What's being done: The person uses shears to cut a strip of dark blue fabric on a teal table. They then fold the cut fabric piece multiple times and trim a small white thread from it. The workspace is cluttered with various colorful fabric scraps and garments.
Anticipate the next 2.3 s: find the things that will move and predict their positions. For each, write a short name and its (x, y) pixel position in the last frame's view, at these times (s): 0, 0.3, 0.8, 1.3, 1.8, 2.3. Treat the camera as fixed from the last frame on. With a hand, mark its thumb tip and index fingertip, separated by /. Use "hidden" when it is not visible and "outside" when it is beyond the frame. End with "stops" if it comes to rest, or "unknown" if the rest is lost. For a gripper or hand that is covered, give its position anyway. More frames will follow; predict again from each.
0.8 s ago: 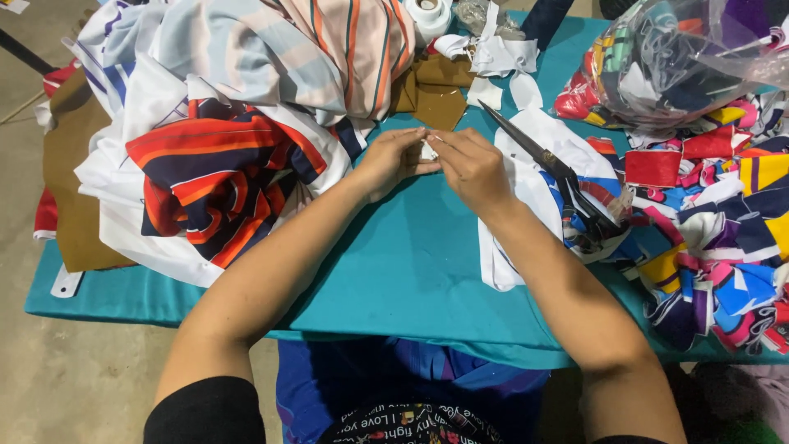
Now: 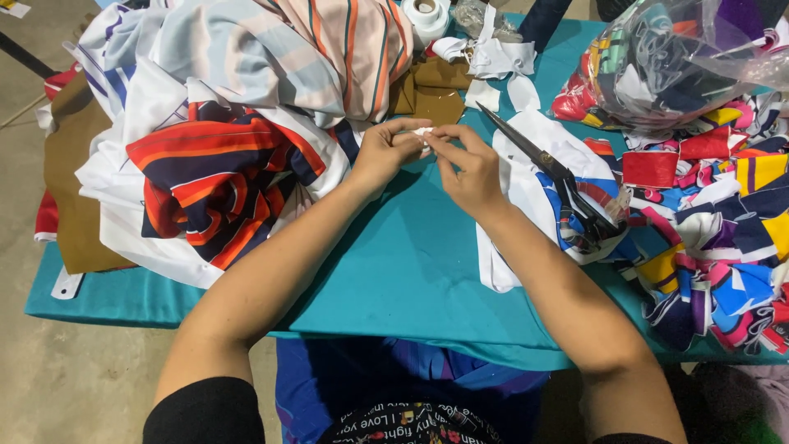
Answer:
small white fabric strip: (424, 137) (427, 136) (431, 146) (458, 73) (445, 47) (445, 47)
left hand: (425, 141)/(430, 124) (430, 140)/(433, 130) (421, 140)/(419, 111) (426, 145)/(432, 136) (443, 158)/(440, 154) (482, 216)/(489, 199)
right hand: (441, 139)/(427, 136) (443, 137)/(439, 137) (441, 143)/(433, 137) (463, 60)/(469, 54) (443, 102)/(433, 83) (377, 244)/(362, 190)

